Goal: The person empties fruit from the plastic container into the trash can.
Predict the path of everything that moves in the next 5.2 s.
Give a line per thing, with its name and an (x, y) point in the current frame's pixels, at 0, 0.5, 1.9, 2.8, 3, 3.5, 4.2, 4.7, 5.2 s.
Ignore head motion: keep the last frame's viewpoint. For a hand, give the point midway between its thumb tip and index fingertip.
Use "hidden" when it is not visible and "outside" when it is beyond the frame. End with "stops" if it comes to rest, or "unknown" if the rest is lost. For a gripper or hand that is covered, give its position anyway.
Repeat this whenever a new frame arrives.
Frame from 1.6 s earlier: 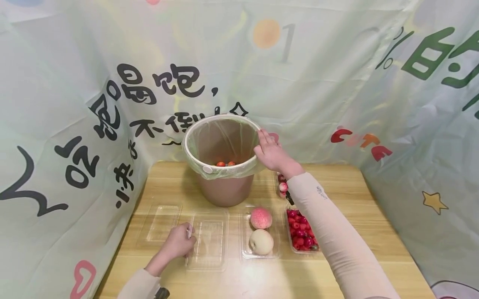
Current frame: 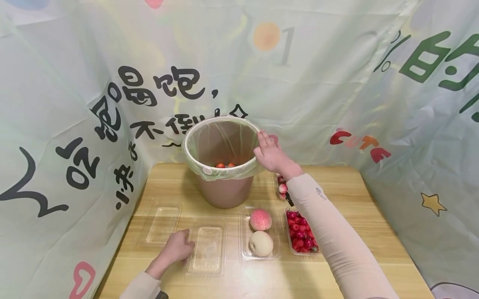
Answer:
clear plastic peach tray: (260, 234) (260, 234) (260, 234) (260, 234) (260, 233) (258, 237) (254, 230) (247, 220) (244, 210)
pink peach: (260, 220) (260, 220) (260, 220) (261, 220) (261, 220) (261, 224) (257, 214) (250, 204) (246, 194)
pale yellow peach: (261, 243) (261, 243) (261, 243) (261, 244) (261, 243) (260, 247) (253, 241) (243, 232) (238, 223)
left hand: (193, 238) (198, 224) (246, 233) (248, 234) (248, 232) (247, 235) (239, 226) (232, 216) (226, 205)

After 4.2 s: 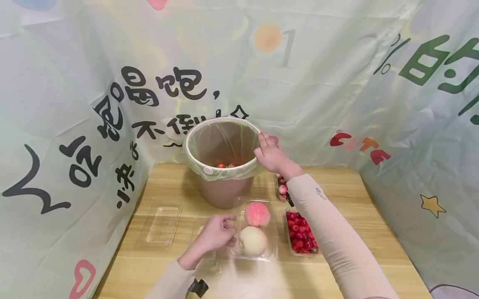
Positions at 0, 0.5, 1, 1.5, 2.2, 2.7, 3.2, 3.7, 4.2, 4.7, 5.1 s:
clear plastic peach tray: (254, 230) (247, 219) (244, 209) (231, 189) (226, 143) (225, 123) (219, 122) (215, 123) (209, 121) (208, 121) (205, 120)
pink peach: (257, 214) (250, 204) (247, 193) (238, 174) (226, 129) (222, 111) (217, 109) (218, 112) (215, 110) (214, 111) (225, 124)
pale yellow peach: (253, 241) (243, 231) (239, 222) (228, 202) (223, 153) (222, 136) (217, 134) (215, 135) (211, 132) stops
left hand: (240, 226) (232, 215) (226, 205) (218, 186) (210, 142) (209, 124) (202, 120) (198, 121) (194, 118) (191, 117) (189, 119)

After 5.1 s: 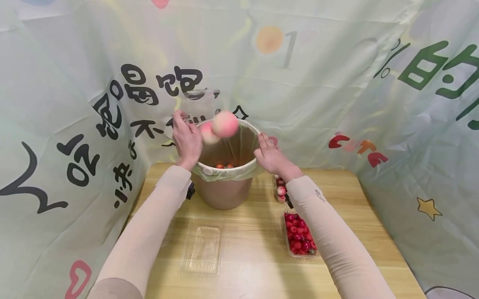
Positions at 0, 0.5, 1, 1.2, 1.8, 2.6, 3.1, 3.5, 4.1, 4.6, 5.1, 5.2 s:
clear plastic peach tray: (206, 120) (207, 118) (208, 116) (209, 117) (213, 120) (226, 140) (233, 155) (235, 170) (240, 186) (247, 207) (248, 217) (249, 219)
pale yellow peach: (210, 133) (232, 164) stops
left hand: (189, 118) (192, 120) (193, 120) (192, 120) (194, 121) (207, 134) (215, 153) (217, 168) (222, 186) (228, 203) (234, 215) (235, 216)

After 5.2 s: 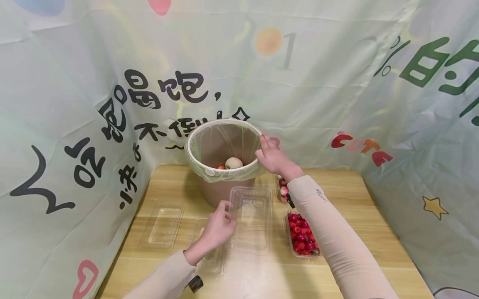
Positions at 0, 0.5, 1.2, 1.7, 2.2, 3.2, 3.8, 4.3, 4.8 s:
clear plastic peach tray: (250, 218) (251, 226) (255, 239) (256, 242) stops
left hand: (237, 216) (239, 223) (242, 229) (243, 231) (244, 235) (243, 230) (205, 168) (198, 130) (202, 133)

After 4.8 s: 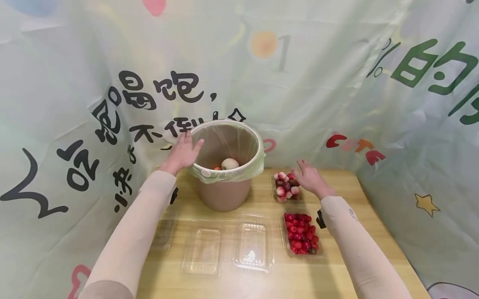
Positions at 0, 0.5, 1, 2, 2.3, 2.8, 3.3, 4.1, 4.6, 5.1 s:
clear plastic plum tray: (287, 188) (287, 188) (286, 187) (285, 186) (287, 181) (295, 175) (295, 167) (286, 148) (270, 132) (250, 123)
bunch of small red and white plums: (287, 186) (287, 186) (285, 185) (285, 184) (287, 178) (295, 173) (295, 165) (286, 147) (270, 131) (250, 122)
right hand: (300, 164) (307, 176) (310, 186) (306, 192) (307, 188) (313, 183) (315, 173) (309, 152) (293, 137) (277, 128)

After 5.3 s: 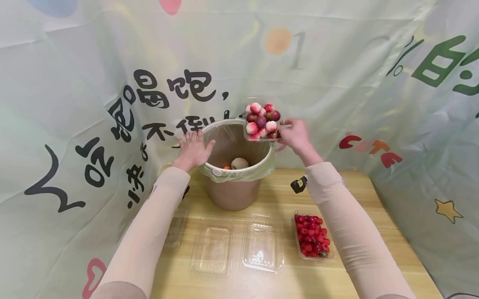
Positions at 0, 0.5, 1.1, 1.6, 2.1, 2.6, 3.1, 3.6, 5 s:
clear plastic plum tray: (262, 120) (256, 119) (250, 117) (249, 115) (248, 114) stops
bunch of small red and white plums: (262, 120) (256, 120) (251, 119) (250, 118) (250, 114) (249, 119) (250, 124) (246, 126) (245, 130)
right hand: (285, 127) (278, 124) (273, 119) (271, 119) (271, 119) (273, 124) stops

